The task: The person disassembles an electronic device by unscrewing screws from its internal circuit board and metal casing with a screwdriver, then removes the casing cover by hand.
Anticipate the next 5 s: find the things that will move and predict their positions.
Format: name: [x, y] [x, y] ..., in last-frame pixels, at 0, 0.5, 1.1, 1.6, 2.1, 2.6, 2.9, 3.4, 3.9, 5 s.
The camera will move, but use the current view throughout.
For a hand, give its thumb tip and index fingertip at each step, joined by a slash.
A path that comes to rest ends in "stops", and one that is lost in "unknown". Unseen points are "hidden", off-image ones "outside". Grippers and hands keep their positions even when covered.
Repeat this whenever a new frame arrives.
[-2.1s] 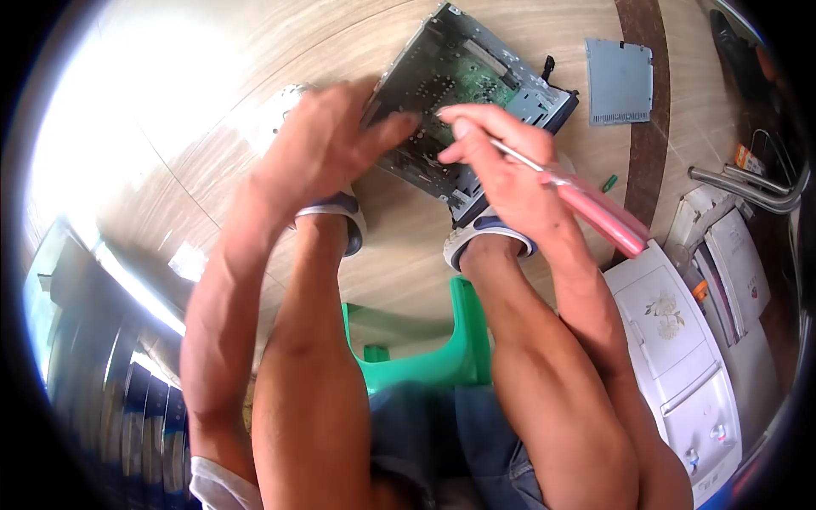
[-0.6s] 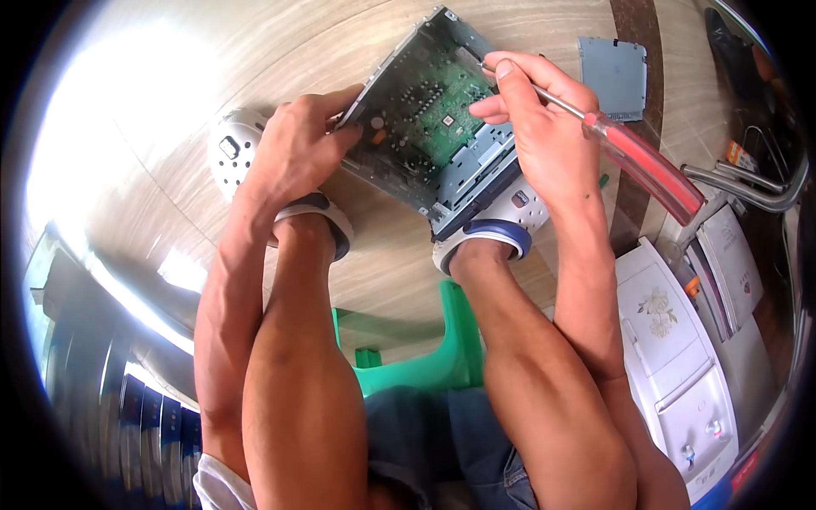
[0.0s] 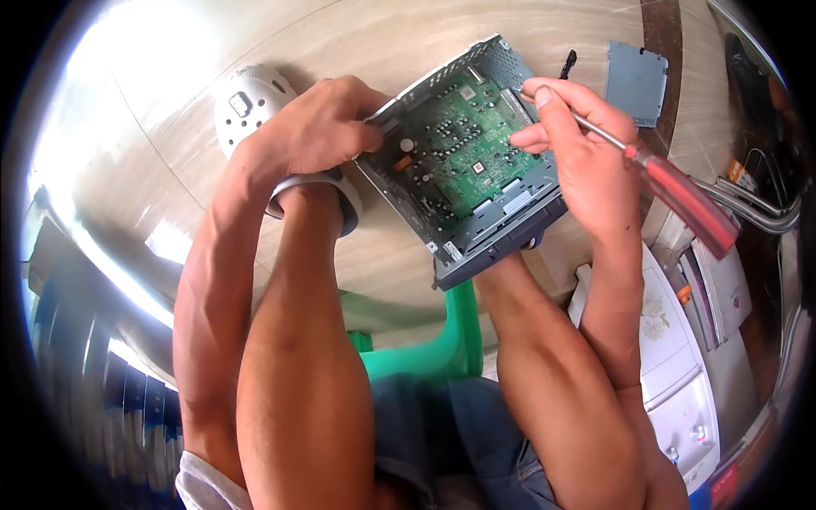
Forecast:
open metal device chassis with green circuit board: [465, 159] [459, 167] [451, 135] [457, 138] [455, 135] [455, 135] [452, 138] [453, 136] [458, 137] [459, 145]
red-handled screwdriver: [644, 163] [575, 143] [566, 76] [546, 63] [539, 63] [533, 60] [529, 58] [524, 69] [518, 68] [528, 48]
left hand: [373, 142]/[391, 135] [370, 141]/[378, 128] [355, 90]/[372, 89] [357, 96]/[376, 94] [359, 91]/[372, 91] [359, 86]/[376, 88] [364, 87]/[375, 91] [368, 86]/[374, 87] [370, 111]/[372, 99] [487, 56]/[502, 34]
right hand: [542, 91]/[526, 89] [497, 96]/[495, 93] [479, 48]/[481, 54] [469, 50]/[477, 58] [469, 45]/[473, 52] [469, 46]/[474, 52] [466, 47]/[473, 54] [466, 51]/[474, 58] [472, 56]/[474, 64] [480, 72]/[491, 51]

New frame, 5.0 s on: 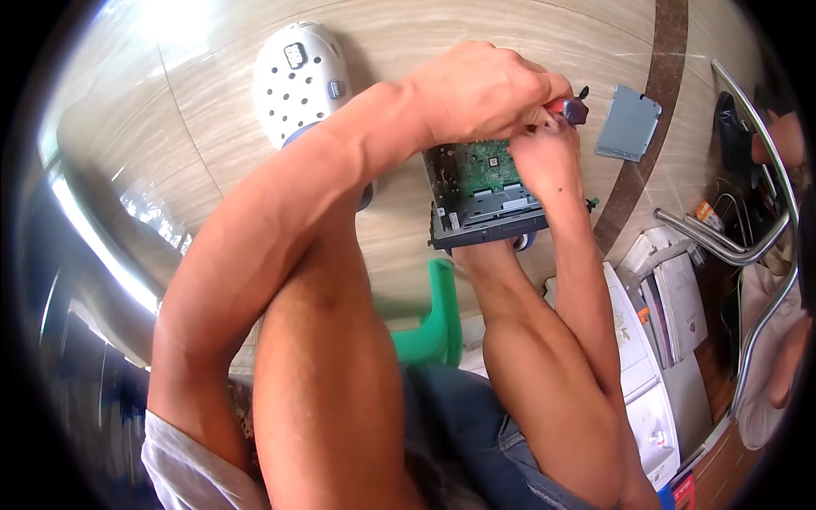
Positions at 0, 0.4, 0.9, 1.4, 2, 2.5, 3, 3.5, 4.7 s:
open metal device chassis with green circuit board: [491, 178] [491, 178] [491, 178] [491, 178] [511, 161] stops
red-handled screwdriver: [564, 110] [561, 103] [575, 93] [598, 98] [601, 95] [604, 98] [599, 103] [595, 97] [595, 104]
left hand: [536, 115]/[551, 99] [545, 115]/[554, 94] [562, 111]/[563, 89] [527, 68]/[526, 58] [506, 69]/[478, 78] stops
right hand: [517, 116]/[527, 98] [530, 110]/[533, 100] [633, 107]/[643, 62] [605, 88]/[615, 57] [598, 93]/[618, 54] [593, 90]/[613, 56] [604, 89]/[612, 74] [605, 89]/[605, 64] [599, 89]/[607, 59]

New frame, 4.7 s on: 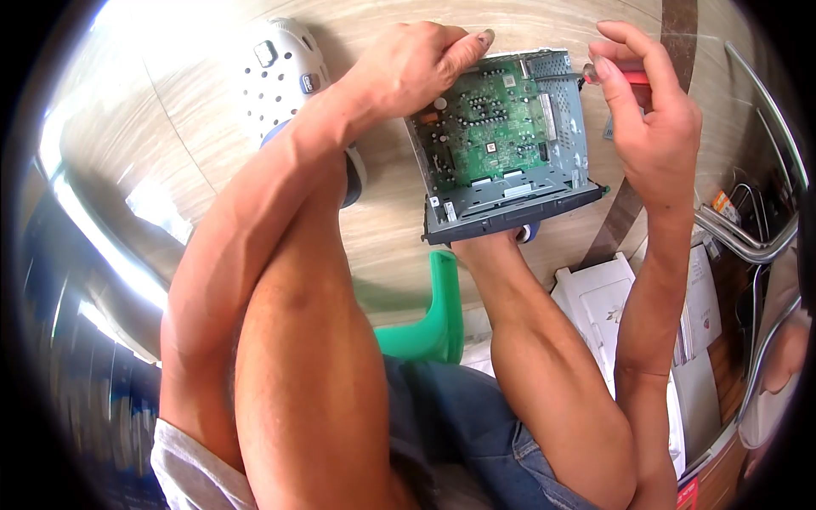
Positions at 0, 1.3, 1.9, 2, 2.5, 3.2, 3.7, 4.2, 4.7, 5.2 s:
left hand: [492, 40]/[467, 56] [495, 42]/[462, 64] [492, 38]/[462, 61] [495, 40]/[464, 65] [498, 31]/[465, 67] [493, 34]/[465, 70] [494, 34]/[463, 70] [490, 35]/[459, 64] [493, 42]/[463, 60] [490, 35]/[456, 67]
right hand: [599, 58]/[606, 22] [601, 64]/[609, 45] [622, 79]/[628, 46] [596, 65]/[611, 22] [602, 77]/[605, 43] [590, 69]/[599, 32] [593, 77]/[596, 39] [593, 77]/[602, 44] [575, 84]/[576, 43] [583, 88]/[583, 46]

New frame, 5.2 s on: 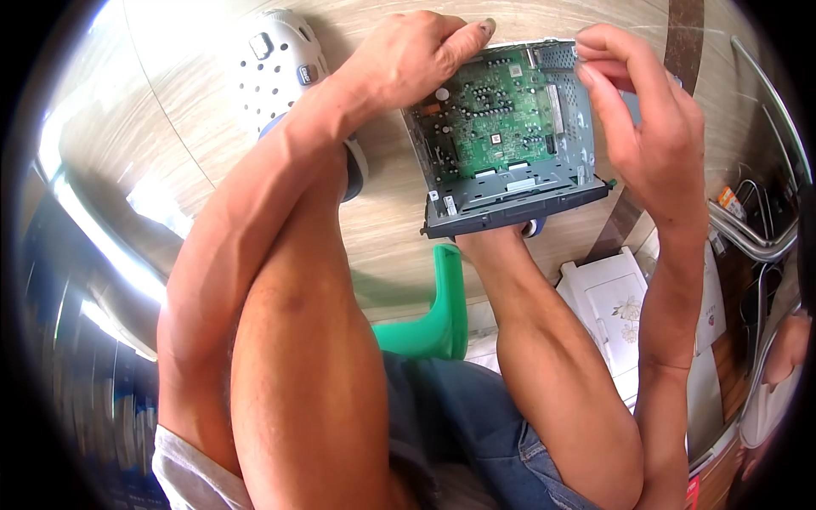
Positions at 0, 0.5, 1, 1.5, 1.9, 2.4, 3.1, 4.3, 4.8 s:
red-handled screwdriver: [594, 71] [596, 66] [595, 74] [599, 67] [601, 77] [602, 78] [604, 73] [611, 70] [611, 72]
left hand: [490, 24]/[455, 58] [494, 23]/[459, 57] [493, 23]/[458, 60] [499, 30]/[466, 49] [498, 29]/[464, 52] [499, 17]/[469, 52] [492, 23]/[468, 53] [471, 36]/[457, 44] [494, 33]/[470, 41]
right hand: [589, 78]/[588, 34] [604, 65]/[603, 24] [587, 74]/[588, 29] [598, 70]/[591, 24] [589, 74]/[597, 26] [597, 85]/[593, 48] [616, 77]/[616, 41] [607, 69]/[617, 16] [616, 79]/[613, 31]

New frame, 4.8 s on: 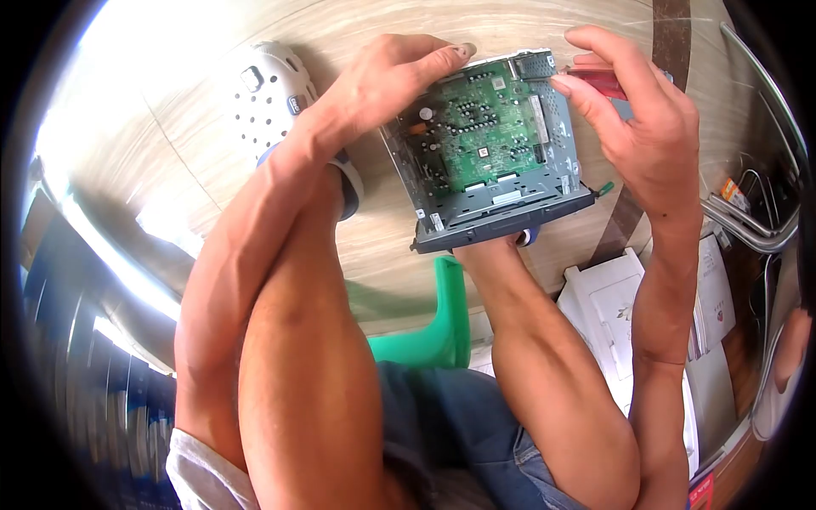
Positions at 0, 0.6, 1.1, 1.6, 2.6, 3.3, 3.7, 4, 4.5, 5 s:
left hand: [464, 52]/[447, 60] [468, 66]/[459, 68] [472, 65]/[460, 71] [469, 64]/[459, 69] [468, 65]/[458, 71] [468, 66]/[457, 70] [469, 66]/[458, 71] [469, 65]/[458, 69] [472, 66]/[458, 71] [477, 63]/[459, 70]
right hand: [587, 85]/[579, 37] [577, 78]/[579, 29] [581, 80]/[577, 28] [572, 68]/[574, 12] [580, 70]/[586, 27] [581, 74]/[580, 28] [584, 78]/[589, 49] [576, 73]/[594, 55] [569, 60]/[591, 34] [578, 75]/[590, 49]

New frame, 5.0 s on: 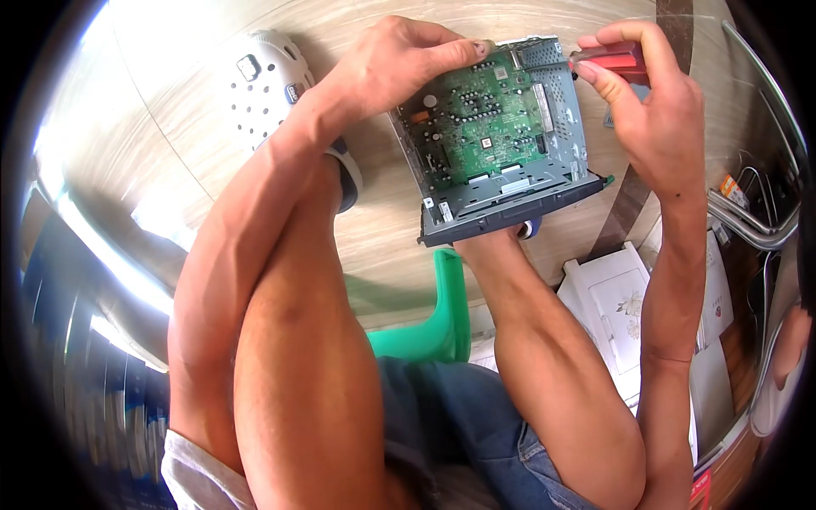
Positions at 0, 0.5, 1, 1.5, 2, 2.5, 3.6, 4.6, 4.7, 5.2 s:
open metal device chassis with green circuit board: [492, 139] [491, 139] [492, 140] [492, 140] [491, 140] [509, 138] [494, 146] [501, 147] [502, 146] [508, 132]
red-handled screwdriver: [587, 60] [579, 56] [582, 56] [585, 61] [586, 60] [738, 176] hidden hidden hidden hidden
left hand: [485, 50]/[464, 59] [475, 52]/[459, 55] [479, 52]/[460, 56] [477, 54]/[460, 54] [475, 55]/[454, 58] [481, 59]/[460, 58] [432, 85]/[419, 73] [416, 118]/[426, 90] [418, 115]/[431, 89] [484, 51]/[486, 44]
right hand: [588, 65]/[601, 40] [570, 50]/[589, 21] [580, 60]/[592, 36] [585, 65]/[598, 46] [584, 62]/[592, 27] [767, 183]/[777, 169] [632, 131]/[633, 131] [631, 129]/[633, 130] [633, 130]/[635, 130] [663, 141]/[659, 140]

